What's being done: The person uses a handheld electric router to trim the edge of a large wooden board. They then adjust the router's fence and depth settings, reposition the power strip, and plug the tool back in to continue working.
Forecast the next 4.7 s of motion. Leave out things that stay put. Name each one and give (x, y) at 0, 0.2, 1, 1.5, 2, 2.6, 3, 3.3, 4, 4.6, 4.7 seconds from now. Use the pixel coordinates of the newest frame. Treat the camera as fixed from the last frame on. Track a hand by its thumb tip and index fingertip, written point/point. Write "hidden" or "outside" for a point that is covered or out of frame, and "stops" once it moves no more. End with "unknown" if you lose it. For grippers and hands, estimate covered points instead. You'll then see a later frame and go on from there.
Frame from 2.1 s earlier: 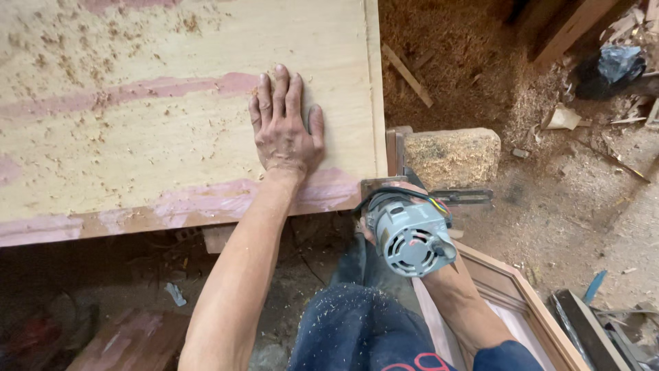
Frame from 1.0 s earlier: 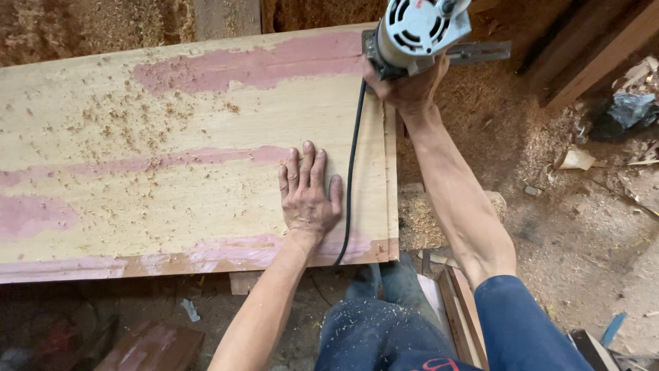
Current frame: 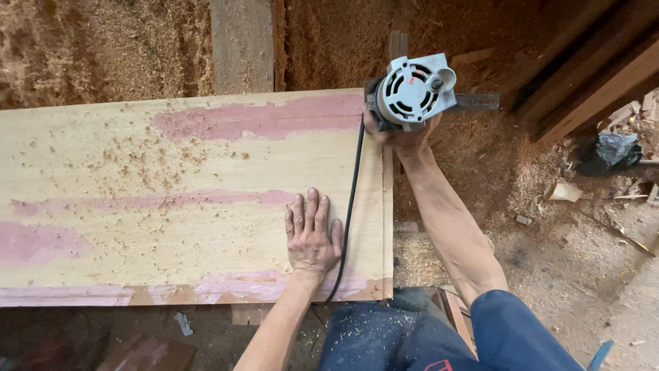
handheld electric router with wooden fence: (408, 95) (410, 81) (409, 239) (412, 339) (415, 258) (424, 120) (424, 47) (455, 193) (474, 335) (500, 293) (487, 283)
left hand: (337, 222)/(322, 195) (336, 223)/(323, 197) (334, 209)/(320, 183) (337, 208)/(321, 180) (339, 209)/(323, 180) (341, 210)/(327, 182) (342, 210)/(332, 186) (343, 207)/(335, 183) (487, 361)/(486, 331) (513, 284)/(506, 271) (496, 273)/(488, 260)
right hand: (362, 103)/(410, 71) (365, 97)/(413, 64) (364, 243)/(396, 219) (373, 337)/(398, 312) (372, 263)/(397, 241) (381, 134)/(419, 106) (382, 65)/(434, 28) (425, 214)/(470, 184) (443, 339)/(469, 320) (470, 303)/(494, 280) (469, 301)/(493, 277)

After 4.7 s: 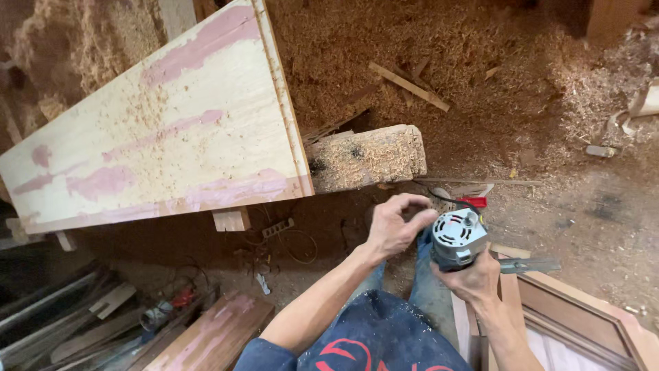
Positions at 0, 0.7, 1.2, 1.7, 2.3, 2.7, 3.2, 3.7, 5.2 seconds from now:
handheld electric router with wooden fence: (458, 240) (515, 258) (476, 259) (345, 263) (216, 341) (201, 345) (177, 301) (129, 285) (172, 162)
black rubber strap: hidden (508, 269) (471, 263) (338, 267) hidden hidden hidden (118, 279) (169, 161)
left hand: (432, 216)/(426, 202) (319, 193)/(302, 163) (320, 232)/(293, 201) (224, 275)/(214, 264) (177, 365)/(128, 342) outside/(112, 359) (126, 346)/(144, 316) (63, 328)/(109, 286) (38, 275)/(39, 284)
right hand: (434, 262)/(468, 233) (472, 271)/(515, 259) (426, 274)/(444, 261) (300, 275)/(304, 274) (182, 308)/(190, 318) (178, 333)/(196, 322) (164, 353)/(157, 315) (67, 327)/(90, 297) (144, 195)/(167, 176)

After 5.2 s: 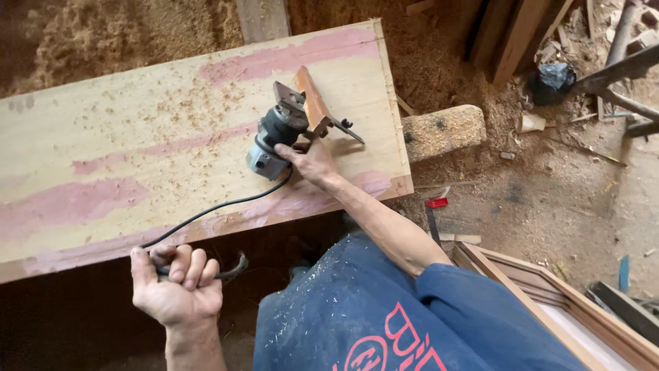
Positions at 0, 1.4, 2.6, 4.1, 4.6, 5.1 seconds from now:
handheld electric router with wooden fence: (285, 126) (311, 121) (311, 121) (329, 123) (300, 144) (263, 170)
white power strip: hidden hidden (147, 315) (167, 162) (148, 159) (148, 159)
black power plug with cord: hidden hidden (204, 306) (237, 131) stops
black rubber strap: (284, 124) (310, 119) (310, 119) (327, 120) (297, 149) (262, 175)
left hand: (129, 251)/(166, 254) outside (131, 352)/(163, 301) (189, 161)/(159, 171) (283, 161)/(262, 141) (254, 172)/(235, 155)
right hand: (281, 150)/(295, 135) (181, 334)/(191, 323) (213, 261)/(235, 290) (317, 123)/(331, 119) (282, 158)/(289, 137) (251, 191)/(248, 174)

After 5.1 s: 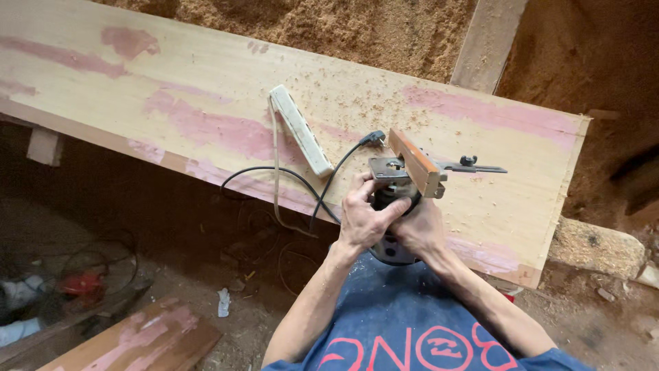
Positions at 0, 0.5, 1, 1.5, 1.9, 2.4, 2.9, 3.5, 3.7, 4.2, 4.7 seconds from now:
handheld electric router with wooden fence: (396, 196) (386, 200) (367, 188) (352, 186) (364, 187) (361, 196) (362, 209) (334, 195) (361, 198) (368, 210) (388, 223)
black rubber strap: (394, 200) (379, 203) (365, 188) (350, 189) (361, 187) (356, 202) (360, 218) (335, 202) (358, 211) hidden hidden
left hand: (407, 203)/(394, 178) (390, 208)/(381, 182) (357, 185)/(380, 185) (340, 189)/(363, 164) (354, 190)/(373, 171) (336, 203)/(374, 175) (347, 215)/(364, 189) (346, 185)/(339, 176) (365, 202)/(365, 185) (377, 209)/(374, 190) (397, 223)/(389, 209)
right hand: (386, 212)/(388, 195) (370, 218)/(377, 202) (390, 211)/(393, 179) (381, 203)/(375, 203) (385, 197)/(380, 197) (384, 196)/(383, 200) (379, 215)/(379, 218) (418, 259)/(415, 259) (377, 209)/(381, 206) (383, 221)/(378, 223) (391, 234)/(385, 246)

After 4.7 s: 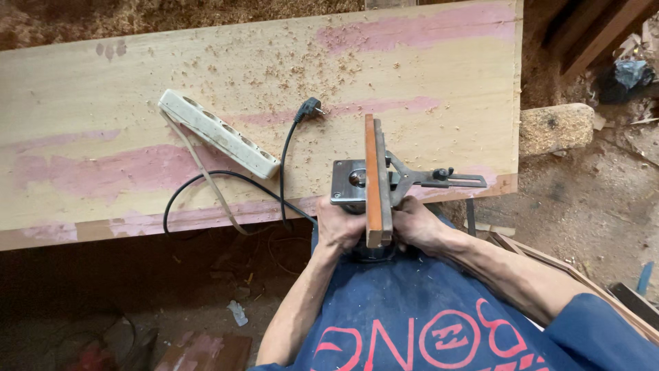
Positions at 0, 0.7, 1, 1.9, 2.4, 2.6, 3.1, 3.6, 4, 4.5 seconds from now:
handheld electric router with wooden fence: (371, 200) (384, 202) (383, 201) (377, 186) (389, 188) (394, 181) (374, 169) (347, 168) (363, 177) (370, 198)
black rubber strap: hidden hidden hidden (380, 228) (406, 220) (403, 219) (436, 171) (444, 142) stops
left hand: (383, 208)/(369, 193) (400, 206)/(378, 186) (395, 201)/(381, 191) (393, 189)/(370, 167) (399, 213)/(368, 165) (399, 212)/(356, 159) (386, 207)/(341, 147) (342, 186)/(354, 160) (361, 203)/(361, 166) (368, 226)/(360, 179)
right hand: (380, 213)/(378, 227) (393, 206)/(389, 208) (395, 219)/(388, 221) (404, 178)/(382, 174) (399, 175)/(386, 161) (411, 167)/(390, 157) (426, 139)/(415, 132) (378, 188)/(370, 178) (384, 184)/(377, 190) (385, 203)/(382, 215)

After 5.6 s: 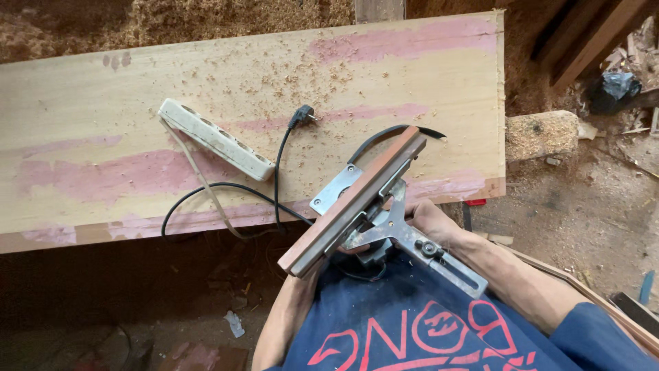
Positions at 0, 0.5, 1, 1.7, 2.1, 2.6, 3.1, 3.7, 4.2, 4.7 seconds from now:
handheld electric router with wooden fence: (362, 218) (383, 228) (361, 218) (311, 173) (322, 165) (341, 162) (345, 158) (391, 163) (387, 167) (375, 167)
black rubber strap: (392, 130) (392, 130) (392, 130) (392, 130) (392, 130) (392, 130) (387, 211) (384, 169) (379, 170) (336, 162)
left hand: (360, 247)/(358, 206) (375, 247)/(375, 212) (369, 251)/(379, 224) (335, 187)/(332, 162) (341, 172)/(328, 155) (362, 167)/(344, 154) (366, 163)/(345, 147) (398, 196)/(347, 135) (396, 197)/(366, 137) (386, 194)/(379, 162)
right hand: (391, 228)/(383, 224) (405, 229)/(399, 222) (415, 231)/(414, 230) (367, 190)/(363, 195) (362, 189)/(365, 197) (373, 175)/(375, 177) (399, 199)/(389, 193) (397, 159)/(391, 138) (394, 163)/(383, 146) (384, 167)/(379, 152)

